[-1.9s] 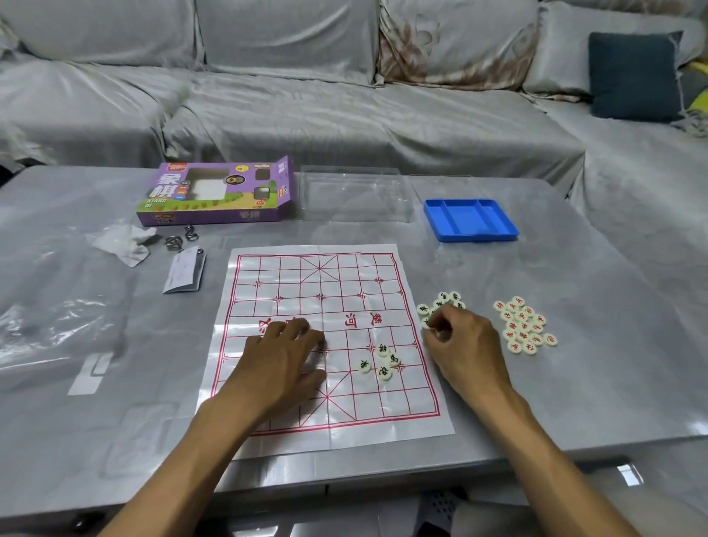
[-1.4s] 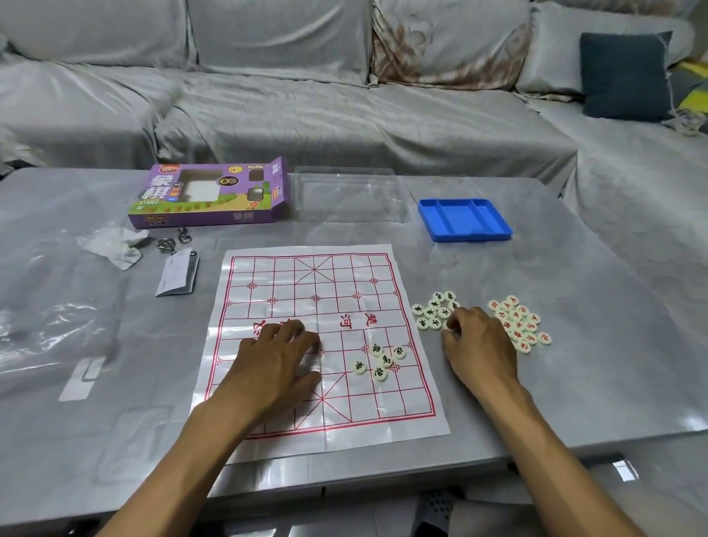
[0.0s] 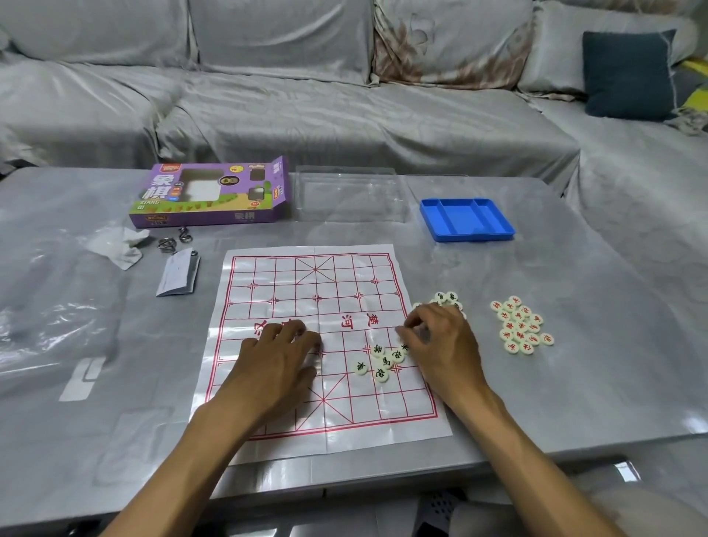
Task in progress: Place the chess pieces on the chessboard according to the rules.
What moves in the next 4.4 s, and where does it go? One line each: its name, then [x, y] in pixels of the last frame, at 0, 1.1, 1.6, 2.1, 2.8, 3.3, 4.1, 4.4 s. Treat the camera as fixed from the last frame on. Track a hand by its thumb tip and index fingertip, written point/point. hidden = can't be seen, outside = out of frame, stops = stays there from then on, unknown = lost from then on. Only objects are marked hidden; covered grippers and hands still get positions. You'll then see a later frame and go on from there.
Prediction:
round chess piece with black character: hidden hidden hidden [424, 335] [412, 372] stops
right hand: [402, 326]/[409, 330] [428, 320]/[427, 311] [440, 317]/[434, 313] [416, 335]/[414, 315] [402, 328]/[392, 330] [451, 321]/[445, 312] [364, 336]/[373, 339] [396, 306]/[396, 314]

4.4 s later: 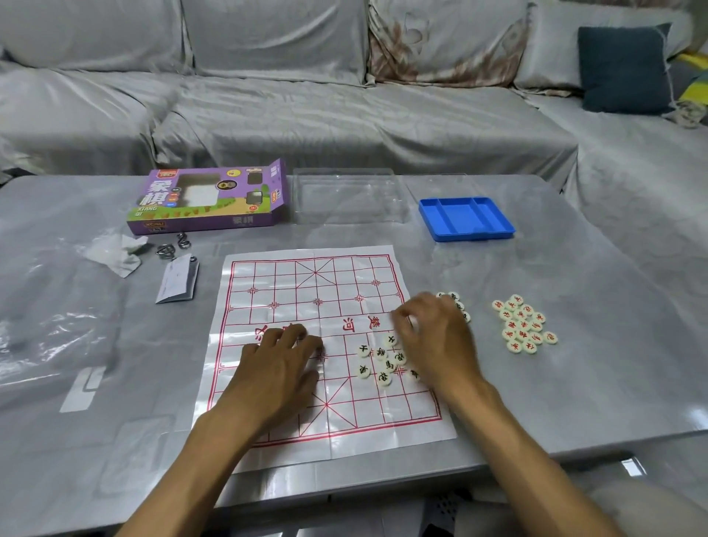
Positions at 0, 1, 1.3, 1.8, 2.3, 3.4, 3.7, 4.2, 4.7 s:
right hand: [397, 308]/[397, 316] [448, 308]/[453, 291] [430, 317]/[435, 314] [334, 369]/[345, 375] [430, 318]/[423, 318] [392, 305]/[385, 300] [443, 315]/[434, 313] [329, 388]/[331, 389] [436, 298]/[430, 291]

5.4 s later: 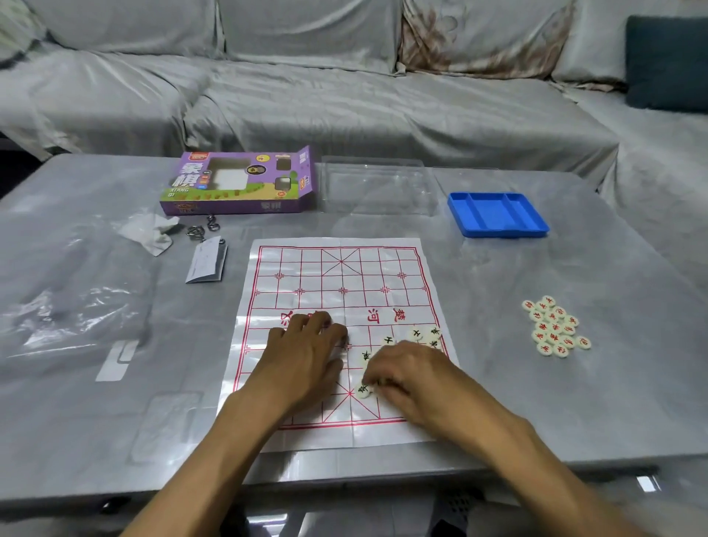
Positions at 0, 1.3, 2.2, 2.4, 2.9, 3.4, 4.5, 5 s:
round chess piece with red character: hidden [504, 326] [490, 317] [444, 272] [393, 291] stops
round chess piece with red character: hidden hidden hidden [457, 274] [405, 296] stops
round chess piece with red character: hidden hidden hidden hidden hidden [506, 331] [394, 269] [394, 269]
left hand: [343, 354]/[347, 328] [337, 364]/[344, 339] [335, 367]/[341, 342] [336, 366]/[340, 344] [340, 361]/[344, 338] [345, 360]/[343, 341] [340, 362]/[338, 348] [346, 356]/[342, 342]
right hand: [372, 380]/[357, 377] [510, 336]/[499, 328] [493, 312]/[481, 307] [449, 269]/[439, 255] [489, 301]/[491, 291] [505, 330]/[506, 336] [539, 323]/[546, 326] [504, 321]/[507, 316]

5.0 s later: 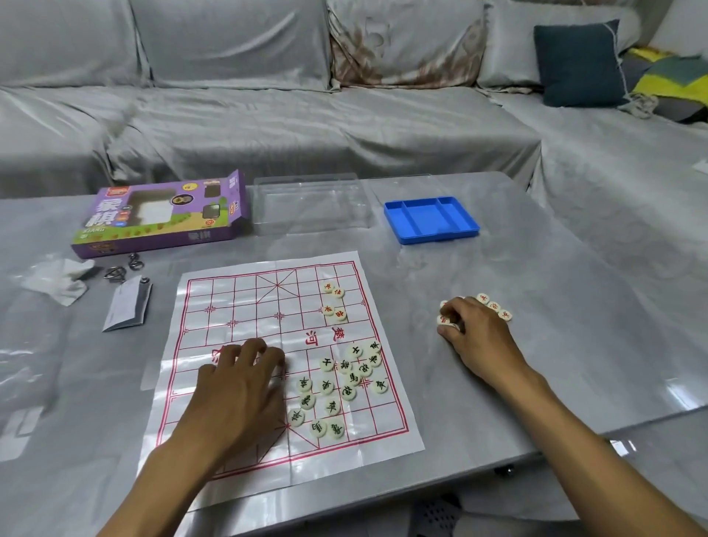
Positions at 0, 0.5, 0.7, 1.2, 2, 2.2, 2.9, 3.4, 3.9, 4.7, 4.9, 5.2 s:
round chess piece with red character: [442, 320] [418, 308] [367, 292] [351, 300] stops
round chess piece with red character: hidden hidden hidden hidden [368, 275] [292, 291] [283, 312] stops
right hand: [441, 325]/[443, 320] [419, 306]/[419, 305] [363, 289]/[365, 284] [440, 298]/[439, 289] [364, 273]/[362, 267] [294, 291]/[288, 280] [452, 294]/[454, 285] [459, 294]/[458, 301] [299, 318]/[293, 311] [492, 301]/[482, 297] [486, 296]/[475, 291] [485, 298]/[477, 295]

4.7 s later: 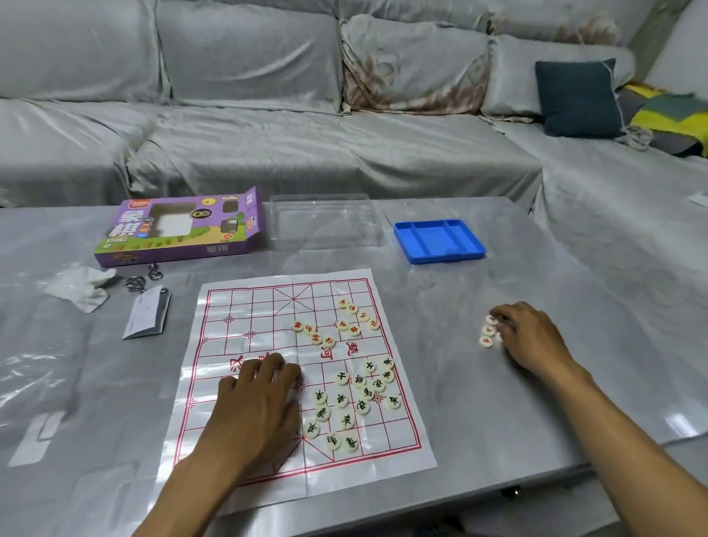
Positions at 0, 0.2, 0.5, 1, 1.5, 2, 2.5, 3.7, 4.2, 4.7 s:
round chess piece with red character: hidden hidden [488, 319] [390, 290] [321, 316] stops
round chess piece with red character: hidden hidden hidden [482, 339] [482, 339] [482, 339] [482, 339] [482, 339] [468, 333] [408, 307]
right hand: [500, 322]/[489, 317] [494, 317]/[483, 312] [493, 318]/[485, 315] [395, 287]/[386, 281] [345, 291]/[342, 279] [495, 343]/[490, 320] [496, 331]/[488, 327] [475, 346]/[454, 325] [466, 339]/[460, 333] [408, 314]/[401, 299]

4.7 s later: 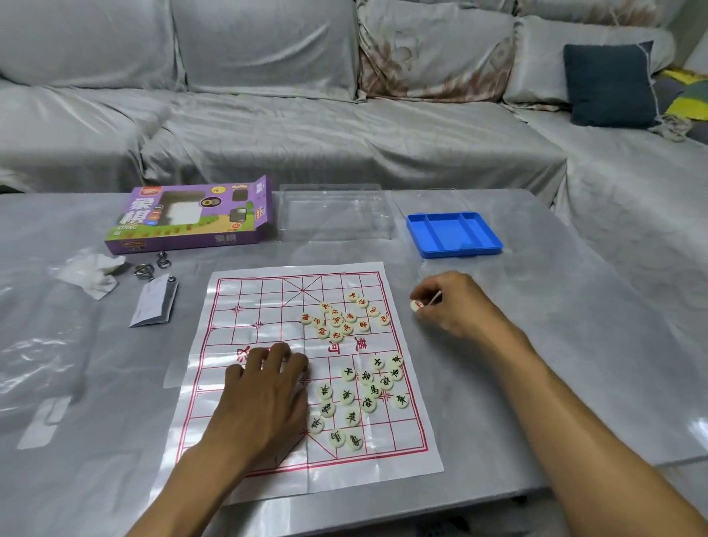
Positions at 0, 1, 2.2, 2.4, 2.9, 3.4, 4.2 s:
round chess piece with black character: [400, 401] [400, 401] [400, 401] [400, 401] [437, 415] [421, 419] [220, 392]
left hand: [302, 391]/[297, 378] [267, 457]/[265, 391] [251, 431]/[262, 410] [256, 432]/[264, 407] [255, 434]/[264, 407] [261, 433]/[266, 402] [231, 434]/[216, 361]
right hand: [417, 311]/[411, 295] [369, 469]/[372, 413] [435, 403]/[435, 385] [426, 405]/[421, 378] [438, 418]/[440, 403] [421, 426]/[423, 401] [217, 393]/[225, 380]

